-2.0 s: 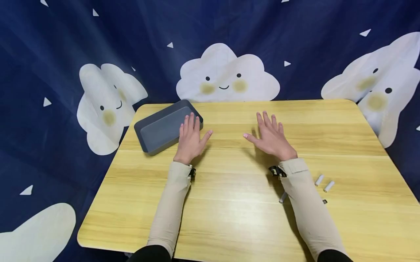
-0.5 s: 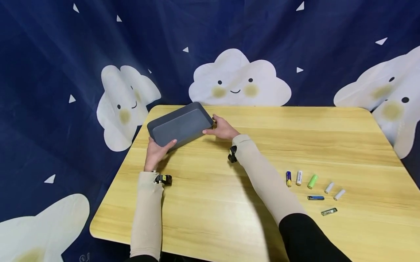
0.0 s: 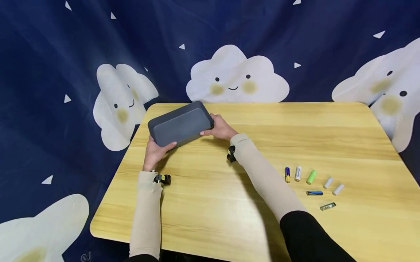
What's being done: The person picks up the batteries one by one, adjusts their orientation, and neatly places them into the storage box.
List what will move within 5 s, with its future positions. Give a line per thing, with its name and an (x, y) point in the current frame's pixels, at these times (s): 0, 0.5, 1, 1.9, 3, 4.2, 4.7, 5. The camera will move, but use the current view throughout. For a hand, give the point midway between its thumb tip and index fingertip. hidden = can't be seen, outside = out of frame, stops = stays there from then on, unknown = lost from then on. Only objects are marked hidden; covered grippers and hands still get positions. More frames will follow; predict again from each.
dark gray storage box: (181, 125) (189, 126) (198, 126) (214, 128) (228, 125) (231, 127) stops
left hand: (161, 137) (169, 138) (178, 138) (192, 135) (204, 131) (207, 131) unknown
right hand: (203, 123) (211, 124) (220, 126) (234, 130) (249, 131) (252, 134) (253, 136) (255, 136)

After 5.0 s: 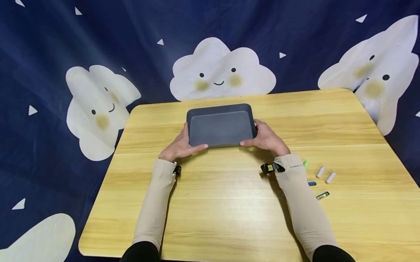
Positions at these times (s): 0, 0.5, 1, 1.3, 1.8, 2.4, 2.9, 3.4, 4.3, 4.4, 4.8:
right hand: (245, 133) (247, 133) (247, 134) (248, 134) (260, 122) (283, 131) (283, 150) (288, 163) (291, 168) (292, 167) (290, 161)

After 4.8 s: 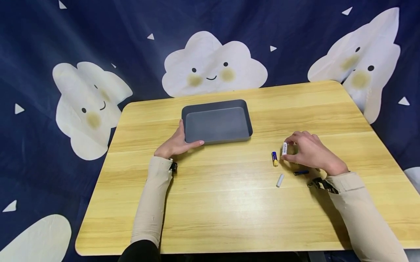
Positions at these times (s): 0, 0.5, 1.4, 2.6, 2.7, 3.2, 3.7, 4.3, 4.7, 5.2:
white labeled battery: (284, 149) (279, 141) (253, 125) (216, 111) (213, 111) (202, 116) (197, 118) (190, 123) (188, 124) (185, 124)
right hand: (283, 152) (278, 144) (252, 128) (215, 117) (212, 116) (201, 118) (196, 123) (190, 127) (189, 127) (185, 128)

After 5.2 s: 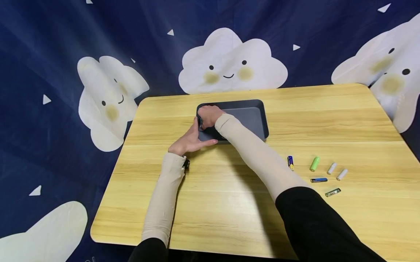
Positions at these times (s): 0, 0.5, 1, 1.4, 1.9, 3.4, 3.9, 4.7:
green battery: hidden hidden hidden hidden hidden (316, 164) (315, 164) (312, 156)
right hand: (200, 126) (199, 125) (210, 117) (223, 107) (251, 110) (312, 159) (313, 168) (311, 160)

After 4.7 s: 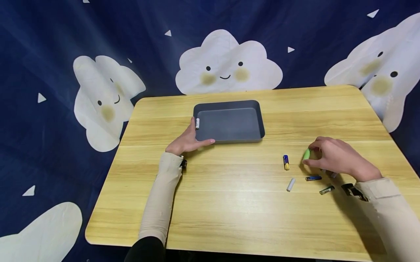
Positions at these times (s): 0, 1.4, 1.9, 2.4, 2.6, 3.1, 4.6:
green battery: (306, 155) (283, 129) (268, 120) (252, 115) (245, 112) (229, 109) (206, 119)
right hand: (306, 158) (283, 132) (268, 123) (254, 120) (248, 118) (229, 113) (205, 124)

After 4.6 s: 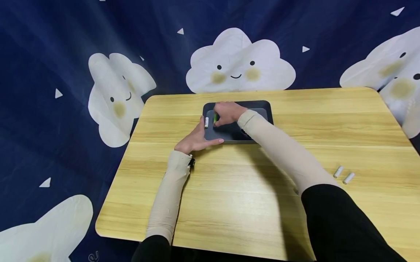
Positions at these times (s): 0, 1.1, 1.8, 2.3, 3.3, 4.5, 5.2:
right hand: (215, 123) (209, 126) (215, 121) (232, 110) (283, 133) (295, 168) (295, 163)

